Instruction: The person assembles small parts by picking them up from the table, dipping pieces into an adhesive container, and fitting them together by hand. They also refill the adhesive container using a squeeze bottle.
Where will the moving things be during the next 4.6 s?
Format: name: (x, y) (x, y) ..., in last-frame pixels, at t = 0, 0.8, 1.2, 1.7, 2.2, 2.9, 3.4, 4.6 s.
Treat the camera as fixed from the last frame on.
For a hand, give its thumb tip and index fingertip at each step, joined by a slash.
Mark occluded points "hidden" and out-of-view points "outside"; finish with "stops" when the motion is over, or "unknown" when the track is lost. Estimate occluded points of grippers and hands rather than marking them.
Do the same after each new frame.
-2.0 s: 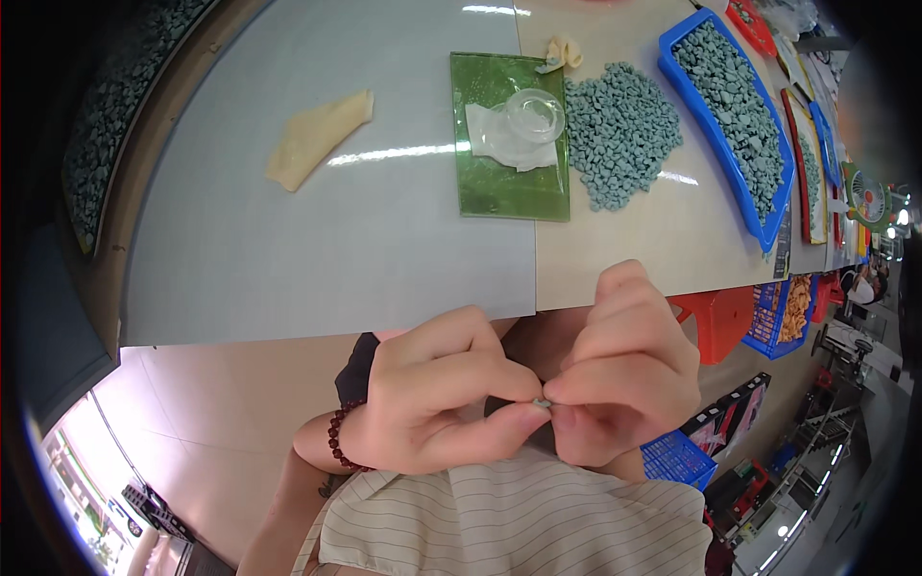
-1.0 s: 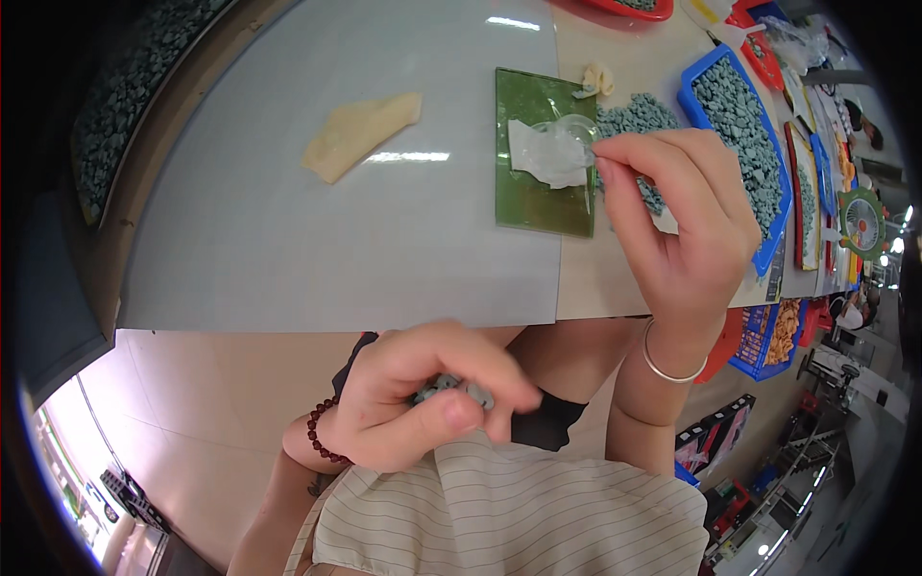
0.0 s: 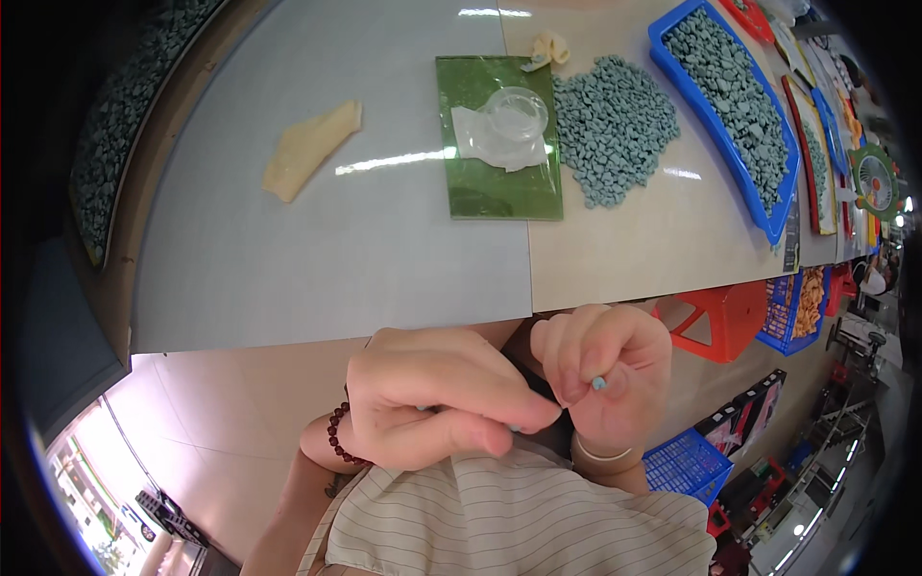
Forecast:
translucent squeeze bottle with yellow label: outside outside outside outside outside outside outside (675, 73)
handful of small teal pieces: hidden hidden (489, 397) (512, 382) hidden hidden hidden hidden
small teal piece: (598, 383) (553, 413) (583, 418) (601, 406) hidden hidden hidden hidden
left hand: (505, 459)/(517, 408) (552, 457)/(525, 418) (564, 454)/(550, 402) (556, 393)/(577, 376) (441, 276)/(461, 328) (234, 287)/(262, 331) (213, 296)/(249, 341) (205, 306)/(255, 344)
right hand: (611, 371)/(588, 370) (574, 418)/(588, 402) (573, 404)/(598, 397) (619, 398)/(628, 349) (772, 127)/(788, 101) outside outside (691, 93)/(653, 26)

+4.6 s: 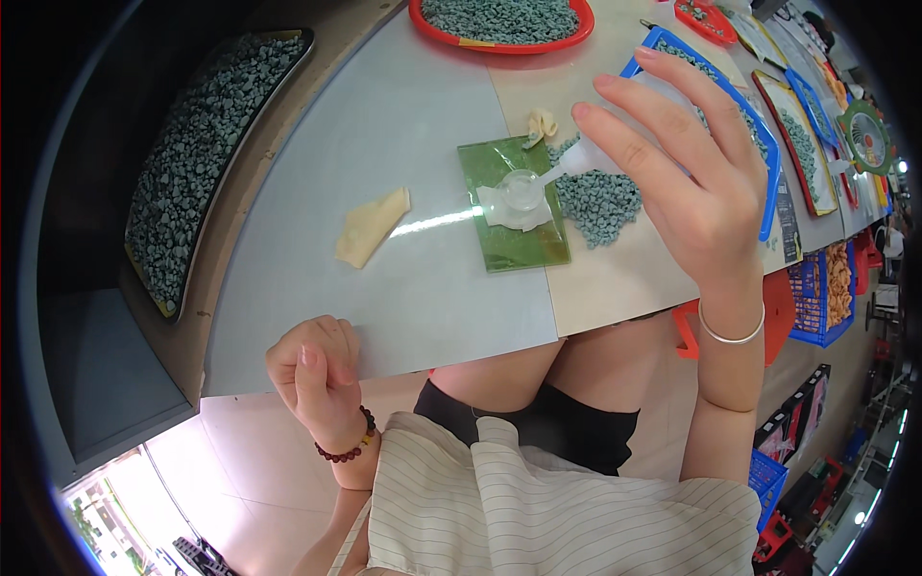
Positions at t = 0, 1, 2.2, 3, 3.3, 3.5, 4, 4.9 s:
translucent squeeze bottle with yellow label: (622, 132) (625, 122) (625, 25) stops
small teal piece: hidden hidden hidden (638, 207) (641, 216) (648, 219) (594, 372) (571, 261)
right hand: (641, 142)/(597, 104) (641, 136)/(597, 98) (681, 47)/(694, 40) (659, 220)/(657, 208) (661, 219)/(658, 210) (669, 220)/(667, 210) (596, 374)/(596, 367) (582, 321)/(577, 306)

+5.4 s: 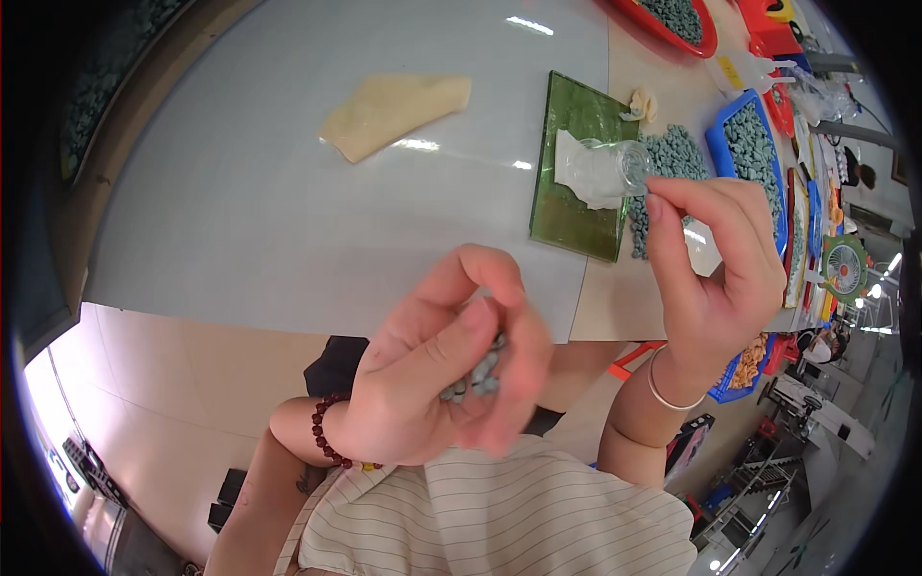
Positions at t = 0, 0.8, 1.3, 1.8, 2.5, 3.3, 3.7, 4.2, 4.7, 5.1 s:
handful of small teal pieces: (477, 374) (499, 364) (520, 389) (523, 406) (526, 404) (530, 403) (579, 389) hidden hidden hidden
small teal piece: (645, 192) (665, 340) (636, 415) (596, 429) (585, 431) (596, 434) (781, 290) hidden hidden hidden
small teal piece: (688, 249) (688, 249) (688, 249) (688, 249) (688, 249) (688, 249) (688, 249) (690, 246) (656, 327) (600, 422)
left hand: (481, 315)/(493, 316) (510, 385)/(550, 352) (553, 419)/(569, 387) (576, 457)/(581, 414) (578, 471)/(570, 433) (549, 452)/(579, 422) (597, 425)/(591, 401) (566, 390)/(554, 418) (569, 415)/(568, 405) (570, 418)/(567, 417)
right hand: (659, 201)/(671, 187) (655, 340)/(655, 326) (611, 415)/(629, 400) (575, 419)/(614, 414) (587, 460)/(606, 426) (578, 448)/(613, 420) (773, 294)/(784, 288) (692, 255)/(697, 244) (577, 396)/(621, 392) (593, 399)/(621, 398)

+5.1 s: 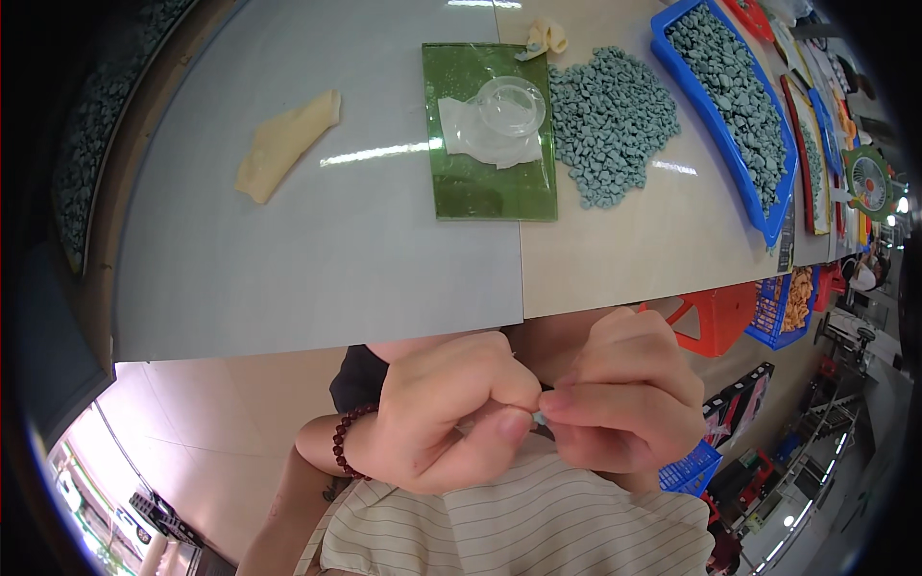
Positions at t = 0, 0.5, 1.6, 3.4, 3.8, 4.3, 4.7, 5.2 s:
handful of small teal pieces: hidden (437, 368) (381, 408) hidden (445, 410) hidden hidden hidden
small teal piece: (540, 418) (647, 238) (592, 343) hidden hidden hidden hidden hidden
small teal piece: hidden hidden hidden hidden (645, 204) (649, 221) (547, 400) (531, 401)
left hand: (523, 411)/(521, 410) (463, 393)/(486, 384) (427, 485)/(454, 433) (484, 347)/(490, 363) (490, 426)/(521, 415) (499, 401)/(517, 384) (524, 396)/(535, 382) (510, 397)/(514, 382)
right hand: (546, 388)/(559, 388) (636, 259)/(656, 250) (604, 336)/(589, 326) (765, 147)/(778, 132) (662, 211)/(668, 201) (655, 238)/(666, 230) (555, 391)/(565, 385) (537, 410)/(553, 391)

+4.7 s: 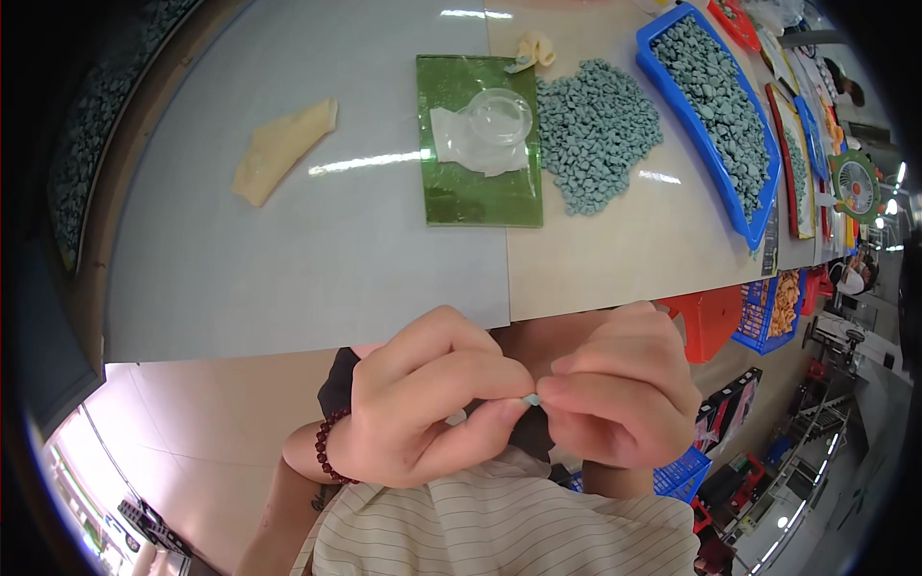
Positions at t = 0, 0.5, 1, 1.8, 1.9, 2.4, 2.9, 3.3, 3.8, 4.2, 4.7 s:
handful of small teal pieces: hidden hidden hidden (317, 371) (321, 369) (355, 376) (388, 381) (414, 385) (411, 377) (408, 370) hidden
small teal piece: (533, 399) (517, 399) (480, 369) (532, 140) (569, 177) (525, 398) (504, 407) (525, 398) hidden hidden hidden
left hand: (511, 396)/(521, 381) (497, 396)/(500, 381) (461, 370)/(465, 352) (402, 366)/(396, 321) (400, 366)/(398, 321) (476, 416)/(453, 381) (493, 416)/(482, 389) (501, 409)/(515, 367) (329, 313)/(383, 323) (381, 312)/(416, 278) (341, 325)/(413, 346)
right hand: (541, 390)/(549, 383) (523, 408)/(538, 388) (492, 375)/(502, 352) (567, 149)/(569, 126) (574, 192)/(583, 165) (518, 383)/(519, 375) (502, 380)/(526, 381) (518, 410)/(548, 388) (776, 172)/(789, 153) (670, 203)/(670, 185) (626, 198)/(632, 191)

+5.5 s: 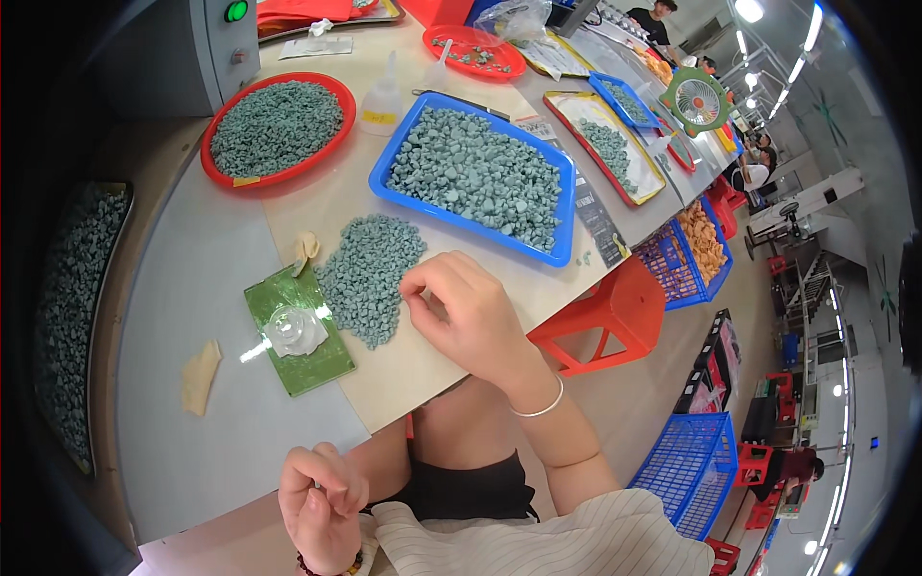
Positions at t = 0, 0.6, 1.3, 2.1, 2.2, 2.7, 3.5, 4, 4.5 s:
small teal piece: hidden hidden hidden hidden (375, 476) (350, 318) (413, 338) (453, 349) (553, 363)
left hand: (311, 492)/(330, 490) (333, 493)/(341, 494) (353, 476)/(358, 483) (373, 477)/(369, 472) (366, 471)/(359, 466) (341, 486)/(336, 462) (313, 510)/(306, 491) (353, 511)/(347, 494) (451, 471)/(440, 452)
right hand: (422, 295)/(419, 290) (425, 284)/(417, 274) (390, 493)/(399, 501) (394, 473)/(383, 466) (381, 470)/(374, 464) (364, 328)/(358, 322) (346, 329)/(341, 320) (466, 358)/(458, 353) (559, 372)/(555, 366)

